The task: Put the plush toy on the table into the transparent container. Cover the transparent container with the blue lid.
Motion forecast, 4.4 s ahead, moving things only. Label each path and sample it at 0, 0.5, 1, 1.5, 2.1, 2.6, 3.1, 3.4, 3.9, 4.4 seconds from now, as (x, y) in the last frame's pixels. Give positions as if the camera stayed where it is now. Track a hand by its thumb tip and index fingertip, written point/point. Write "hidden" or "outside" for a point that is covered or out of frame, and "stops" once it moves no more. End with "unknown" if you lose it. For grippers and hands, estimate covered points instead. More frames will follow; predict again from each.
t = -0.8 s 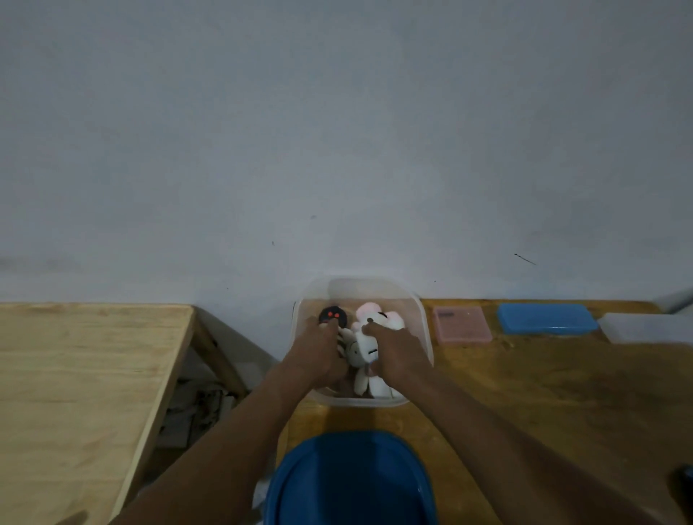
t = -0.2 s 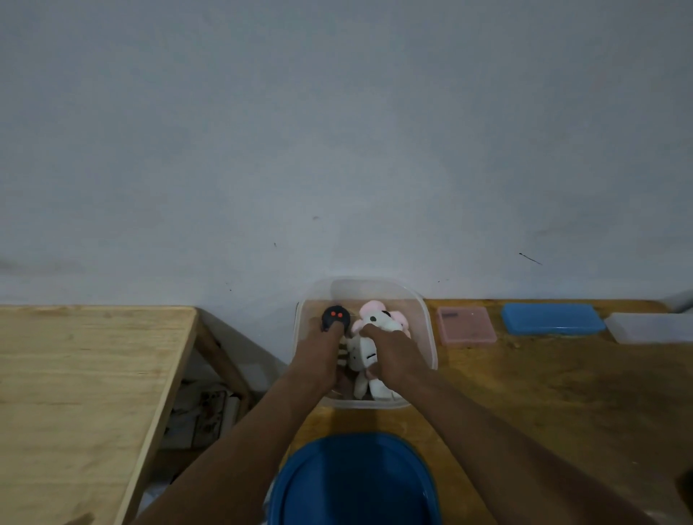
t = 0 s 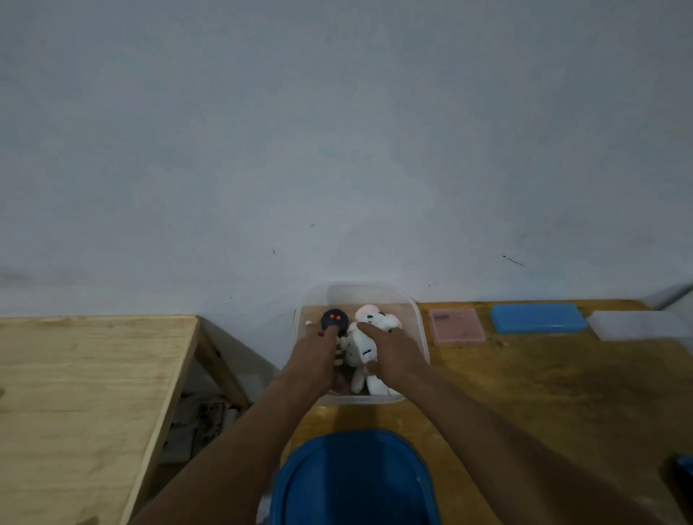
blue plastic lid: (354, 497) (354, 497) (356, 503) (355, 502) (354, 396) (358, 332) (356, 342) (359, 341) (357, 342) (358, 348)
left hand: (341, 371)/(337, 326) (348, 384)/(345, 354) (317, 519)/(305, 474) outside/(287, 487) (259, 452)/(267, 411) (284, 356)/(293, 337) (297, 338)/(304, 330) (299, 329)/(301, 331) (302, 338)/(306, 310) (307, 347)/(317, 307)
right hand: (366, 363)/(359, 321) (383, 387)/(385, 354) outside/(426, 490) outside (426, 461)/(439, 419) (439, 349)/(436, 323) (426, 337)/(426, 344) (421, 334)/(418, 330) (407, 332)/(401, 316) (412, 329)/(393, 314)

